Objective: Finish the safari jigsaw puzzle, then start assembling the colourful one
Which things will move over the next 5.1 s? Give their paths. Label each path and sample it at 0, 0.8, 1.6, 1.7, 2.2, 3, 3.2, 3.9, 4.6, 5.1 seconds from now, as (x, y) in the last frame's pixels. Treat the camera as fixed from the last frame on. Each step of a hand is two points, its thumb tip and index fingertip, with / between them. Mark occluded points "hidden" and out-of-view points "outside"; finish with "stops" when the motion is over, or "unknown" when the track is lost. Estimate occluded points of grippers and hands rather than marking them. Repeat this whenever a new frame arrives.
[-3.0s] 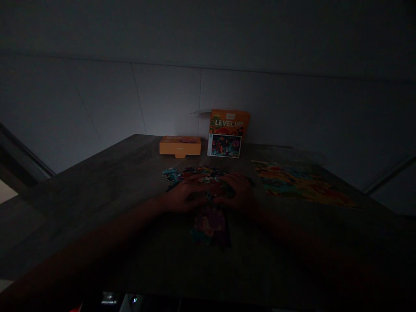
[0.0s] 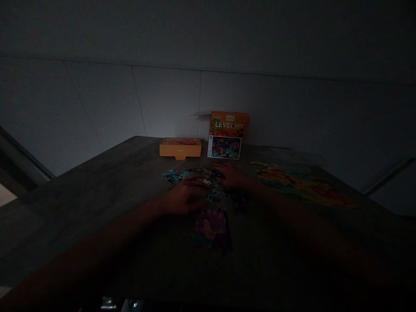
dark blue puzzle piece: (238, 198) (243, 201) (214, 200) (213, 201) (207, 199) (207, 206) (208, 208) (209, 210) stops
purple assembled puzzle section: (211, 228) (211, 228) (211, 228) (211, 228) (211, 228) (216, 236) (216, 238) (215, 241) stops
left hand: (205, 203)/(212, 196) (208, 215)/(215, 202) (207, 200)/(209, 197) (205, 199)/(209, 196) (197, 199)/(203, 197) (200, 207)/(201, 204) (201, 209)/(202, 206) (203, 219)/(206, 224) (203, 219)/(205, 223) (198, 208)/(203, 214)
right hand: (219, 179)/(213, 168) (238, 206)/(240, 204) (216, 205)/(211, 197) (218, 206)/(211, 193) (219, 209)/(209, 199) (219, 214)/(212, 210) (219, 217)/(213, 215) (219, 217)/(216, 220) (218, 220)/(214, 220) (224, 210)/(218, 200)

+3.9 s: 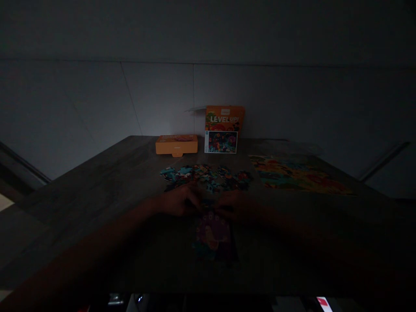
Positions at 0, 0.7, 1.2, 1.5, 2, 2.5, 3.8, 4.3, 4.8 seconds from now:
left hand: (202, 213)/(205, 218) (201, 213)/(204, 218) (196, 204)/(202, 208) (195, 203)/(204, 207) (192, 204)/(197, 212) (191, 205)/(196, 213) (195, 204)/(196, 205) (202, 204)/(200, 202) (208, 192)/(212, 186)
right hand: (218, 211)/(215, 214) (217, 213)/(212, 214) (222, 203)/(215, 194) (219, 207)/(212, 202) (219, 213)/(220, 215) (221, 215)/(228, 216) (229, 194)/(226, 180) (229, 188)/(222, 182) (220, 192)/(220, 197)

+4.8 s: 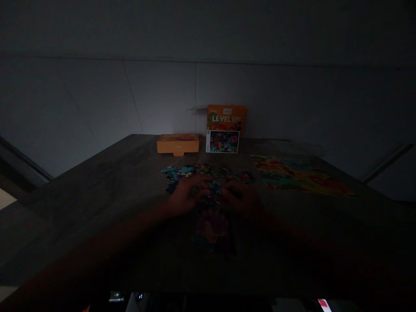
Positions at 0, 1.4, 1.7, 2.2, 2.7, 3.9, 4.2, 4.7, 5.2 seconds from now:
blue and purple puzzle piece: (216, 188) (214, 192) (212, 190) (234, 174) hidden hidden hidden hidden hidden
light turquoise puzzle piece: hidden hidden hidden hidden hidden (183, 167) (182, 164) (175, 167) (172, 171)
left hand: (210, 191)/(213, 186) (209, 199)/(211, 185) (209, 200)/(212, 186) (198, 184)/(205, 184) (181, 171)/(177, 163) (177, 164)/(176, 166) (175, 163)/(175, 164) (168, 161)/(172, 162) (170, 166)/(175, 164)
right hand: (222, 192)/(221, 197) (217, 202)/(215, 182) (217, 203)/(214, 181) (230, 177)/(232, 165) (230, 178)/(230, 175) stops

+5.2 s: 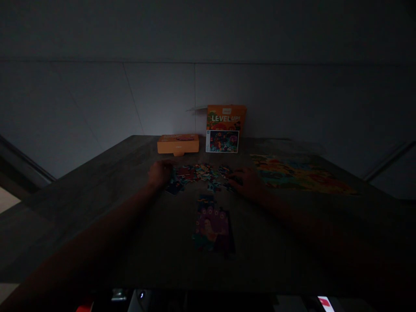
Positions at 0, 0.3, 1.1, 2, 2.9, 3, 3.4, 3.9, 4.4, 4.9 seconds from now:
light turquoise puzzle piece: (173, 171) (172, 174) (202, 199) hidden hidden hidden hidden hidden hidden hidden
left hand: (170, 166)/(175, 164) (171, 164)/(172, 161) (207, 188)/(210, 190) unknown
right hand: (229, 181)/(228, 176) (229, 180)/(228, 176) (212, 217)/(205, 208) (220, 195)/(217, 189) (220, 194)/(217, 190) (220, 194)/(218, 191) (221, 193)/(219, 190) (213, 167)/(204, 162) (207, 172)/(200, 163) (214, 168)/(209, 155)

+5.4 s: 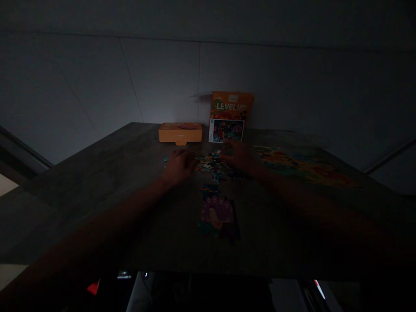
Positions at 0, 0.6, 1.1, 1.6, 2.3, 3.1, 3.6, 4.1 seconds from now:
teal puzzle piece with pink spot: (218, 154) (208, 177) (207, 177) (206, 178) (203, 199) (192, 212) hidden hidden
left hand: (197, 163)/(196, 157) (207, 173)/(205, 171) (203, 173)/(202, 172) (203, 174)/(203, 167) (207, 197)/(203, 193) (201, 210)/(192, 209) (184, 156)/(183, 163) (198, 171)/(197, 171)
right hand: (219, 157)/(222, 146) (214, 186)/(210, 184) (217, 184)/(210, 181) (220, 185)/(210, 184) (216, 198)/(204, 187) (214, 198)/(208, 196) (218, 184)/(219, 187) unknown

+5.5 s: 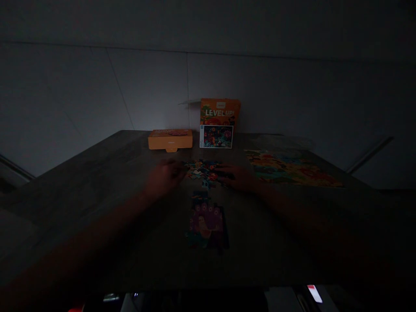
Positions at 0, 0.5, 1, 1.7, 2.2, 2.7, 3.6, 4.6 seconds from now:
blue patterned puzzle piece: hidden hidden hidden hidden hidden hidden (199, 187) (193, 194)
left hand: (187, 176)/(184, 171) (171, 168)/(169, 162) (174, 169)/(162, 158) (170, 175)/(163, 170) (162, 182)/(160, 176) unknown
right hand: (220, 179)/(213, 169) (222, 175)/(216, 170) (222, 176)/(215, 170) (222, 176)/(215, 170) (222, 175)/(215, 170) (222, 176)/(216, 170) (204, 195)/(212, 198) (204, 202)/(204, 201)

